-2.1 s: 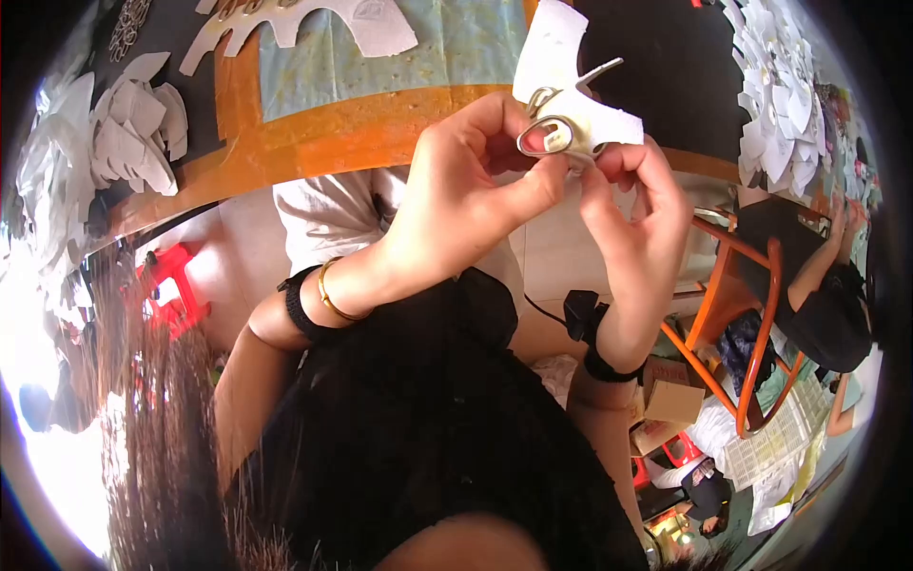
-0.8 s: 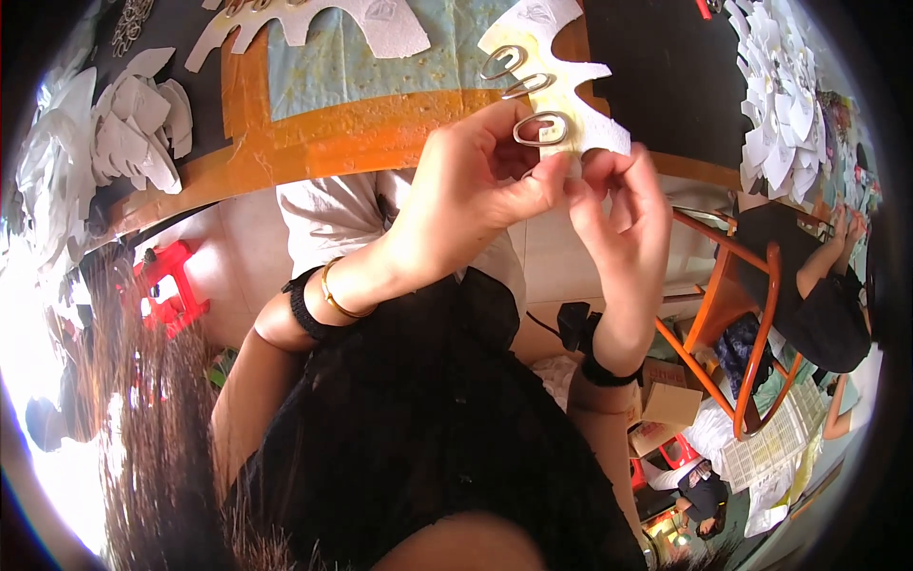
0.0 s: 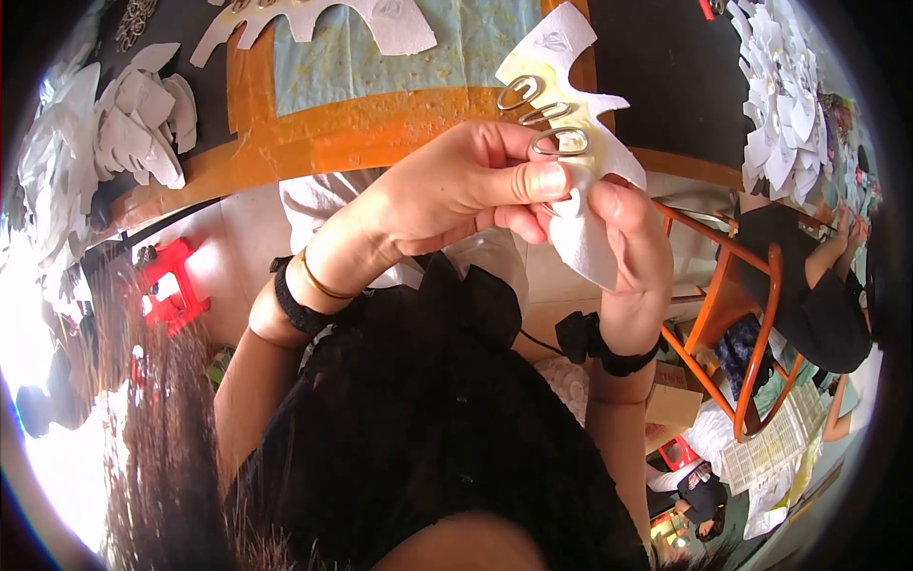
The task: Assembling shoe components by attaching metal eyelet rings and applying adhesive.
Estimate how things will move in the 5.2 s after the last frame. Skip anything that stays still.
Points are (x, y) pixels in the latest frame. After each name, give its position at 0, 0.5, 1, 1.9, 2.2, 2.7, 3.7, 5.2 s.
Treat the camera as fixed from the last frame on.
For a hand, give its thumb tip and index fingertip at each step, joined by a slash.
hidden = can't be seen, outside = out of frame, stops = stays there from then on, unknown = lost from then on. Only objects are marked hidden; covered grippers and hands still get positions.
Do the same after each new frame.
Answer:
white shoe piece with metal rings: (588, 137) (612, 109) (604, 88) (603, 81) (606, 87) (606, 84) (613, 93) (588, 80)
left hand: (573, 168)/(570, 189) (612, 154)/(593, 161) (626, 143)/(618, 144) (613, 125)/(599, 124) (612, 133)/(589, 132) (610, 134)/(581, 135) (610, 126)/(605, 134) (582, 160)/(569, 134)
right hand: (619, 188)/(563, 152) (668, 152)/(682, 143) (621, 152)/(645, 157) (614, 151)/(625, 150) (622, 150)/(642, 154) (623, 147)/(633, 143) (623, 156)/(622, 145) (609, 154)/(622, 149)

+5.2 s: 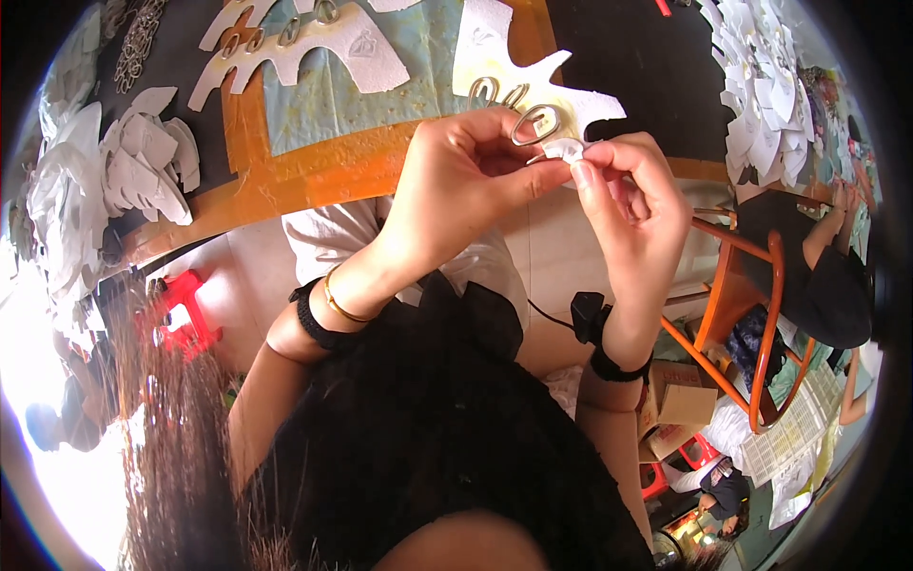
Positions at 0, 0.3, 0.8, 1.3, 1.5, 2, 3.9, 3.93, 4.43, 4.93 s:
white shoe piece with metal rings: (549, 97) (544, 95) (559, 102) (554, 100) (555, 111) (561, 114) (533, 95) (539, 89) (524, 142) (535, 191)
left hand: (552, 176)/(537, 152) (562, 172)/(550, 155) (542, 165)/(549, 138) (542, 161)/(534, 144) (534, 158)/(523, 140) (531, 158)/(522, 148) (203, 286)/(204, 247) (197, 286)/(199, 245) (457, 192)/(498, 184) (523, 215)/(547, 211)
right hand: (577, 166)/(589, 160) (572, 164)/(591, 163) (570, 168)/(584, 160) (556, 159)/(574, 169) (572, 158)/(559, 150) (566, 148)/(553, 143) (542, 109)/(546, 126) (543, 113)/(547, 129) (535, 147)/(536, 191) (546, 202)/(564, 240)

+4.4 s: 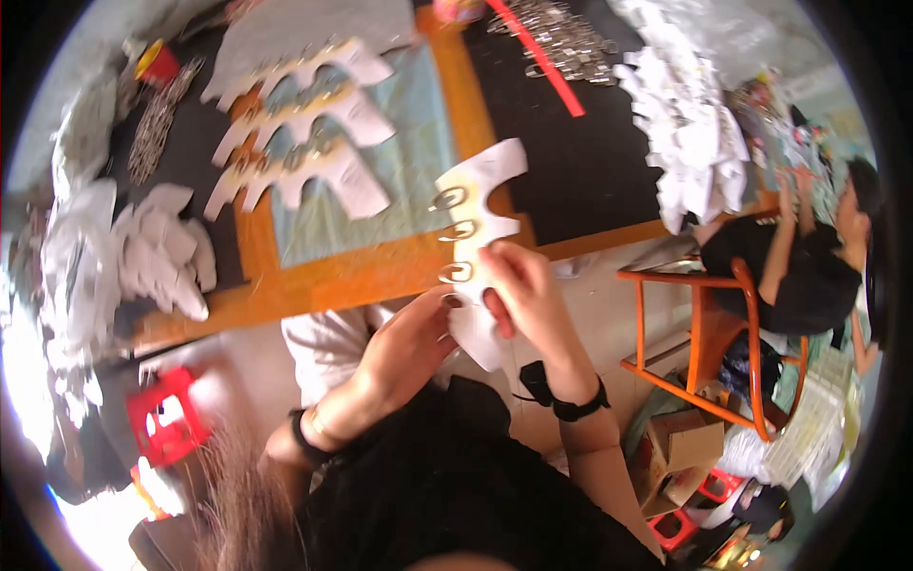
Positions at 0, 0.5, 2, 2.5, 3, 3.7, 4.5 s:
white shoe piece with metal rings: (474, 250) (490, 287) (486, 265) (485, 266) (487, 266) (483, 269) (486, 278)
left hand: (427, 299)/(459, 288) (483, 309)/(503, 302) (474, 306)/(484, 303) (478, 312)/(485, 303) (477, 314)/(483, 301) (475, 316)/(477, 305) (473, 321)/(472, 311)
right hand: (482, 253)/(488, 288) (500, 295)/(522, 323) (497, 301)/(505, 297) (495, 305)/(504, 301) (492, 307)/(496, 297) (496, 310)/(496, 302) (486, 316)/(495, 307)

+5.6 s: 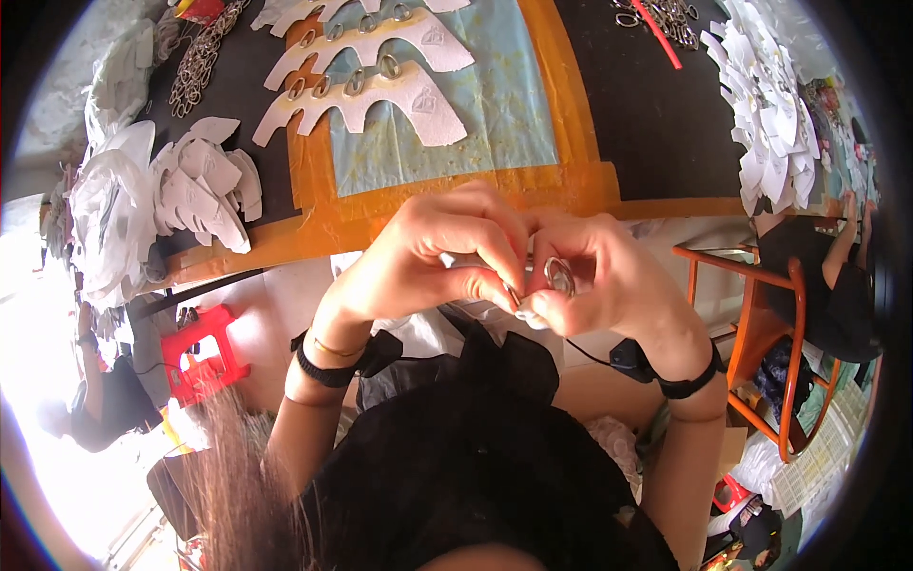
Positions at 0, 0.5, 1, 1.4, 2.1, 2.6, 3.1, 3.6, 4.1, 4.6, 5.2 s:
white shoe piece with metal rings: (542, 285) (577, 184) (580, 156) (580, 162) (568, 167) (555, 166) (551, 177) (575, 175) (577, 178) (572, 136) (575, 158)
left hand: (514, 315)/(511, 297) (559, 252)/(557, 243) (565, 198)/(584, 194) (572, 210)/(586, 206) (564, 210)/(566, 211) (563, 215)/(555, 211) (556, 229)/(543, 227) (565, 227)/(555, 215) (566, 223)/(557, 217) (576, 171)/(582, 175) (585, 193)/(575, 191)
right hand: (537, 303)/(542, 293) (584, 255)/(555, 199) (593, 217)/(611, 204) (594, 213)/(610, 207) (594, 224)/(617, 221) (583, 221)/(595, 219) (569, 226)/(592, 224) (580, 222)/(593, 208) (579, 219)/(602, 216) (595, 196)/(616, 193) (609, 204)/(619, 203)

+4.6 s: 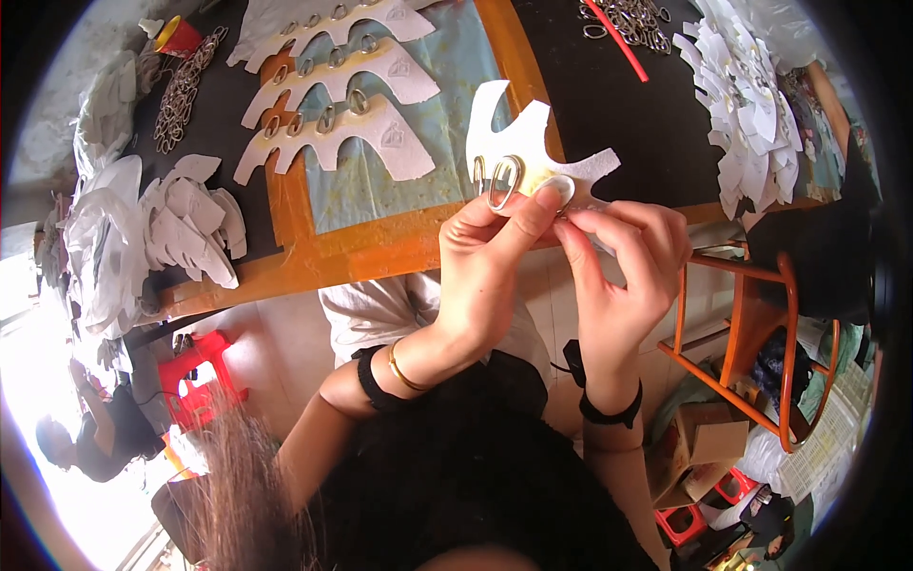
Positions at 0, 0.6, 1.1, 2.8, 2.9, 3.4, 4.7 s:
white shoe piece with metal rings: (536, 163) (542, 184) (531, 172) (523, 166) (522, 166) (541, 181) (538, 189)
left hand: (542, 198)/(548, 202) (553, 219)/(544, 217) (543, 216)/(529, 216) (524, 195)/(516, 195) (524, 194)/(516, 195) (530, 201)/(537, 201) (541, 218)/(539, 210)
right hand: (563, 221)/(584, 218) (579, 227)/(590, 225) (568, 227)/(577, 232) (555, 228)/(563, 232) (554, 227)/(563, 231) (607, 200)/(608, 192) (586, 246)/(600, 208)

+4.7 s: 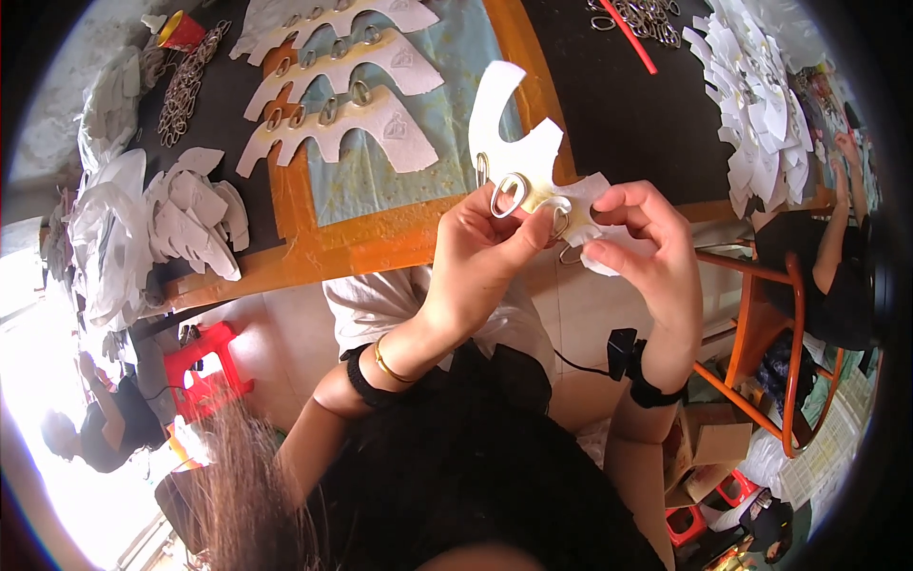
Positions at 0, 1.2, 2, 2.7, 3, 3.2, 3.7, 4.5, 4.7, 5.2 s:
white shoe piece with metal rings: (542, 183) (537, 177) (530, 171) (538, 180) (569, 210) (550, 183) (546, 178) (529, 164) stops
left hand: (545, 213)/(543, 205) (551, 222)/(540, 217) (543, 214)/(532, 203) (538, 217)/(537, 208) (545, 215)/(556, 242) (550, 223)/(551, 234) (529, 192)/(529, 198) (540, 211)/(528, 210) (545, 211)/(529, 213) (541, 202)/(527, 204)
right hand: (591, 242)/(606, 203) (572, 231)/(590, 235) (568, 228)/(578, 232) (570, 232)/(577, 212) (564, 247)/(547, 224) (568, 239)/(571, 217) (597, 223)/(615, 210) (564, 229)/(578, 224) stops

